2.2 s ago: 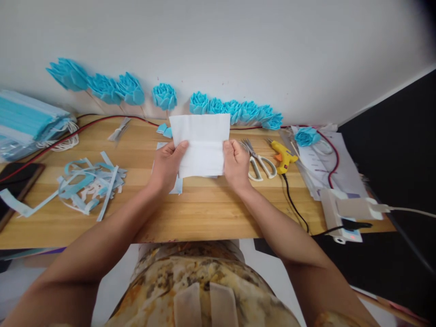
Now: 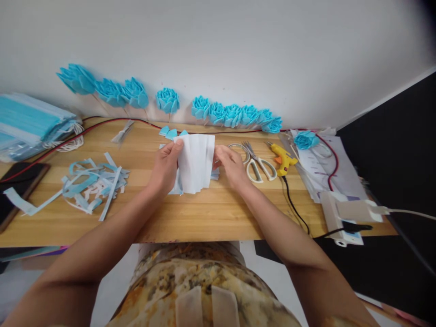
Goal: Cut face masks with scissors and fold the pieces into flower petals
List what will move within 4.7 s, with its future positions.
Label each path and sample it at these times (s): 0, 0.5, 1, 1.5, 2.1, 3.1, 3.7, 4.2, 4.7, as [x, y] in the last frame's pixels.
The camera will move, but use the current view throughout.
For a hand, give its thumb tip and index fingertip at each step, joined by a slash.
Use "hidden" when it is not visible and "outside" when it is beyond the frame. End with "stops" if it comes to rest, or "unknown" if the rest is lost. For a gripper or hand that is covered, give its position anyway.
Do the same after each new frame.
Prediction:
white and blue face mask sheet: [196, 163] [206, 155] [206, 153] [202, 153] [200, 149] [203, 143] [203, 155] stops
left hand: [183, 139]/[190, 148] [191, 142]/[200, 149] [192, 145]/[190, 158] [190, 143]/[192, 149] [187, 141]/[188, 151] [188, 146]/[189, 141] [183, 139]/[187, 146] [192, 149]/[190, 141] [193, 150]/[191, 139]
right hand: [218, 146]/[211, 156] [219, 144]/[221, 157] [230, 142]/[229, 154] [224, 142]/[225, 155] [219, 145]/[224, 162] [223, 144]/[220, 142] [226, 144]/[221, 148] [221, 148]/[220, 137] [222, 147]/[222, 133]

